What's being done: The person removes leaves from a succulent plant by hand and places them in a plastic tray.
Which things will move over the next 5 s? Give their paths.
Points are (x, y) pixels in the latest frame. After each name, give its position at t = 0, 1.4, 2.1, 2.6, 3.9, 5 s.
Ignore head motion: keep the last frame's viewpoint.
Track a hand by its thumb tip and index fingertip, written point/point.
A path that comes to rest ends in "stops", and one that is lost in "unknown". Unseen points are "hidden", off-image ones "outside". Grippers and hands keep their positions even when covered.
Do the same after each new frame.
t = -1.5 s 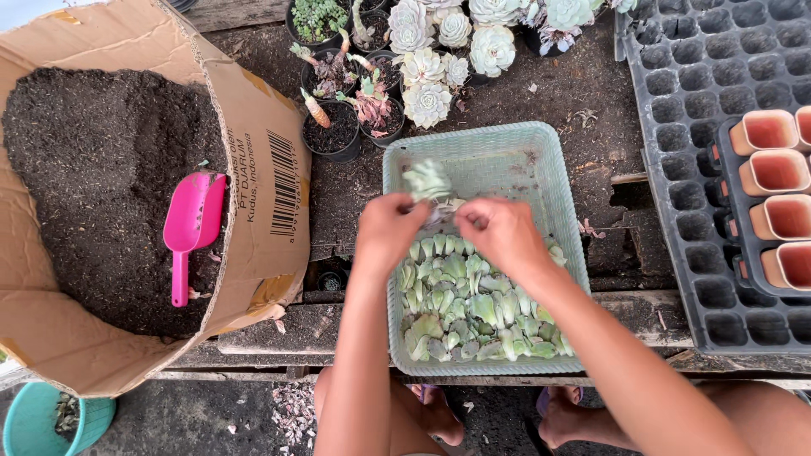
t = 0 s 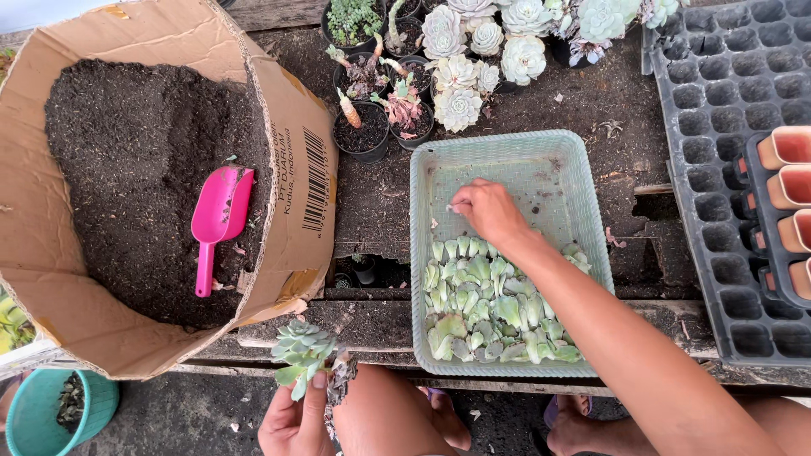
succulent rosette with stem: (310, 357) (466, 215) (485, 176) (487, 179) (509, 179) (516, 192)
left hand: (321, 375)/(313, 361) (472, 243)/(462, 229) (489, 198)/(470, 195) (486, 201)/(469, 198) (508, 207)/(488, 193) (517, 208)/(510, 199)
right hand: (454, 208)/(452, 207) (499, 249)/(488, 223) (502, 197)/(506, 189) (508, 192)/(507, 186) (528, 190)/(531, 185) (543, 234)/(543, 233)

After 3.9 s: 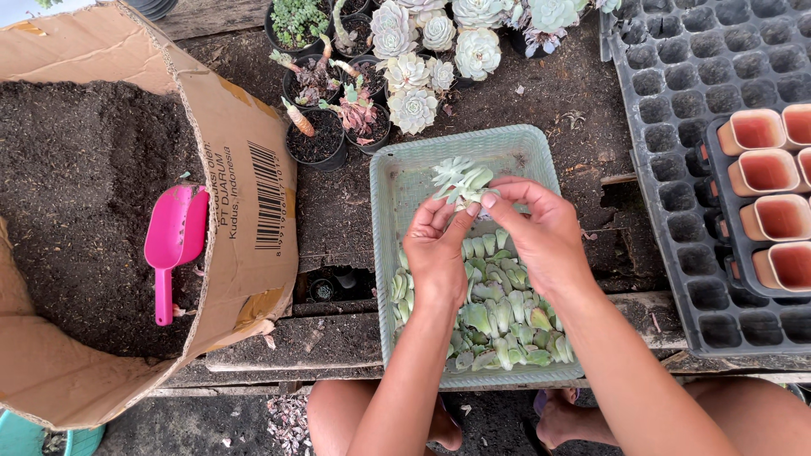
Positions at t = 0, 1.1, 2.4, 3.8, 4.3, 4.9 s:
succulent rosette with stem: (461, 186) (472, 197) (465, 202) (424, 197) (231, 412) (386, 297)
pale green succulent leaf: hidden hidden (504, 216) hidden (521, 240) (521, 240)
left hand: (470, 211)/(449, 197) (479, 211)/(472, 202) (471, 221)/(470, 207) (429, 212)/(433, 202) (288, 418)/(262, 406) (405, 322)/(388, 296)
right hand: (483, 195)/(488, 190) (512, 232)/(512, 231) (501, 227)/(518, 207) (502, 229)/(487, 224) (440, 274)/(434, 273) (461, 338)/(448, 318)

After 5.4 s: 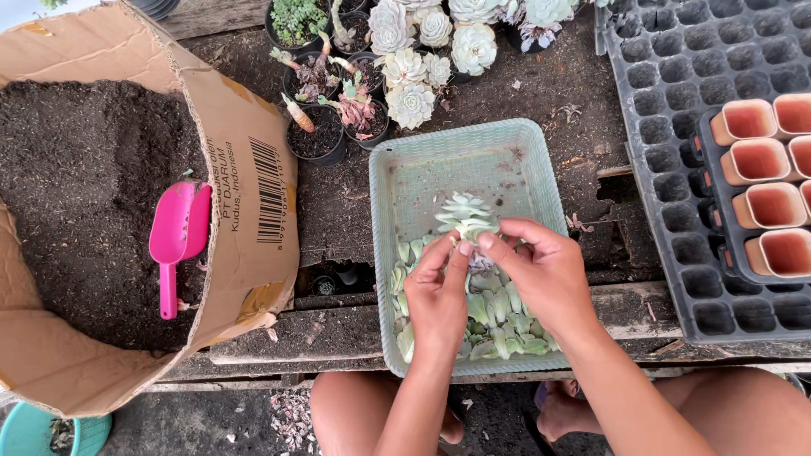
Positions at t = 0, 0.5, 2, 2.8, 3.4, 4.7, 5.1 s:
succulent rosette with stem: (468, 222) (454, 212) (394, 237) (388, 214) (399, 206) (390, 205) (355, 206)
pale green succulent leaf: hidden (519, 202) hidden (529, 222) stops
left hand: (470, 249)/(465, 233) (461, 229)/(459, 216) (394, 251)/(404, 243) (389, 230)/(397, 220) (402, 224)/(400, 208) (399, 223)/(392, 214) (368, 225)/(357, 220)
right hand: (485, 244)/(489, 230) (516, 213)/(516, 195) (469, 236)/(470, 232) (418, 230)/(422, 208) (410, 215)/(420, 182) (397, 212)/(412, 192) (416, 208)/(422, 185)

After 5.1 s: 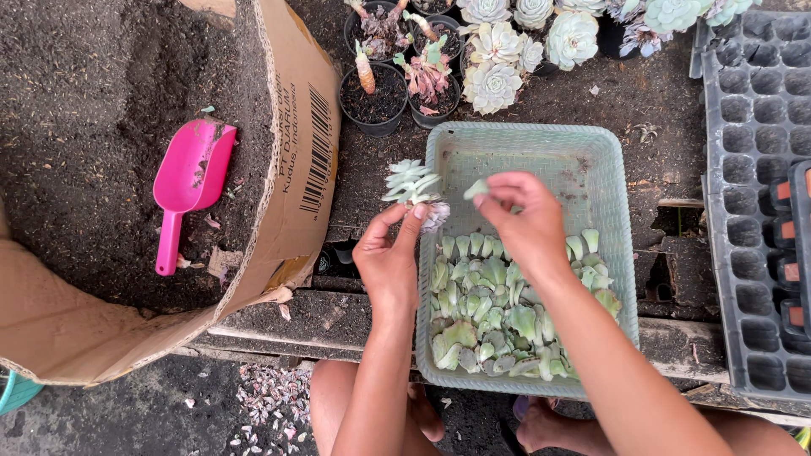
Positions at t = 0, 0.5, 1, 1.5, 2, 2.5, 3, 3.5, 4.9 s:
succulent rosette with stem: (414, 189) (398, 190) (402, 190) (402, 191) (343, 306) (450, 231) (468, 213) (447, 212) (416, 203)
pale green succulent leaf: (476, 189) (446, 222) stops
left hand: (425, 212)/(413, 204) (409, 211)/(398, 203) (414, 213)/(401, 203) (414, 215)/(401, 203) (357, 337)/(336, 319) (456, 257)/(439, 250) (469, 238)/(464, 228) (455, 232)/(447, 226) (421, 223)/(417, 220)
right hand: (479, 203)/(489, 179) (457, 225)/(451, 213) (485, 222)/(482, 219) (570, 203)/(577, 202) (355, 382)/(349, 386) (489, 274)/(490, 240) (482, 233)/(485, 214) (466, 233)/(466, 215) (482, 225)/(477, 214)

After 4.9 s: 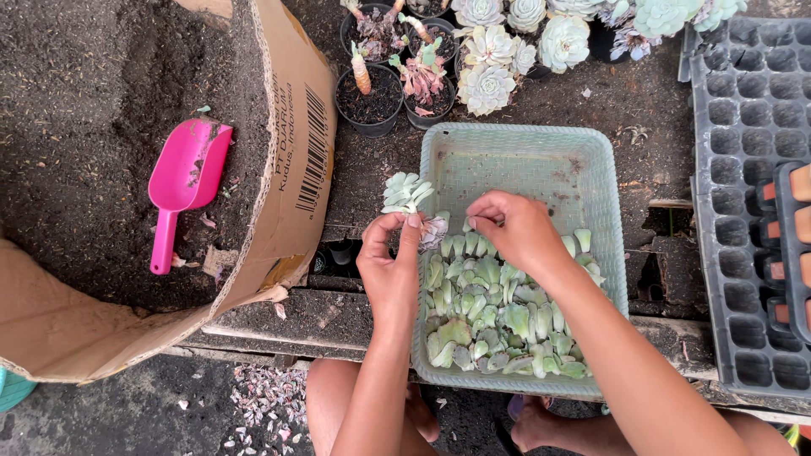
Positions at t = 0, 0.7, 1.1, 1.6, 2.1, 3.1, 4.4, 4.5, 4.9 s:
succulent rosette with stem: (411, 201) (427, 211) (440, 224) (439, 220) (440, 217) (418, 208) (328, 376) (378, 283) (456, 237)
left hand: (415, 221)/(411, 218) (424, 221)/(446, 223) (437, 230)/(455, 229) (440, 230)/(437, 219) (444, 226)/(440, 215) (422, 222)/(411, 216) (297, 390)/(274, 391) (390, 312)/(363, 293) (460, 263)/(448, 262)
right hand: (475, 223)/(470, 213) (465, 201)/(453, 192) (454, 224)/(451, 197) (453, 219)/(459, 193) (453, 215)/(463, 194) (483, 217)/(481, 202) (360, 376)/(353, 369) (442, 326)/(427, 304) (475, 275)/(487, 243)

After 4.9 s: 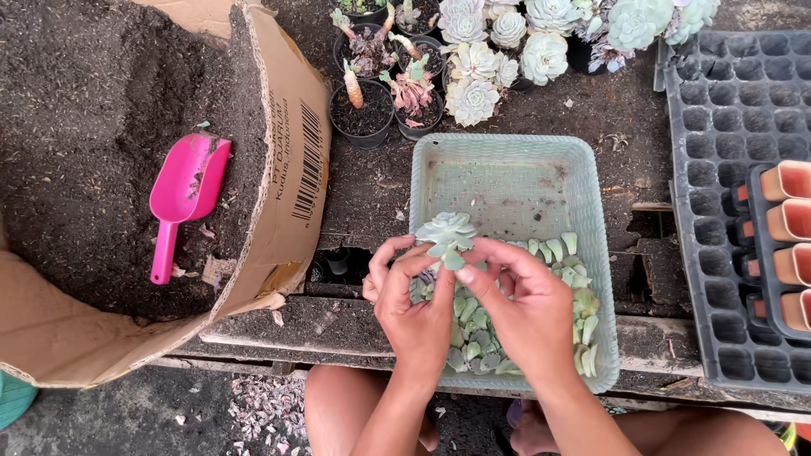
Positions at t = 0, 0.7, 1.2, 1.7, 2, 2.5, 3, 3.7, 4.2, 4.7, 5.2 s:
succulent rosette with stem: (446, 238) (448, 236) (441, 234) (406, 219) (407, 218) (427, 224) (432, 232) (433, 225) (425, 224) (440, 227) (448, 230)
left hand: (451, 262)/(439, 262) (451, 258)/(439, 243) (444, 255)/(434, 242) (404, 239)/(401, 232) (403, 239)/(401, 230) (435, 248)/(426, 242) (443, 249)/(437, 244) (441, 245)/(442, 237) (415, 236)/(433, 233) (426, 236)/(447, 234) (445, 244)/(458, 234)
right hand: (464, 274)/(475, 243) (467, 252)/(479, 228) (459, 260)/(475, 235) (488, 222)/(475, 211) (482, 229)/(473, 220) (438, 257)/(450, 227) (444, 250)/(451, 229) (469, 234)/(465, 215) (492, 225)/(489, 211) (482, 217)/(475, 215) (471, 240)/(476, 221)

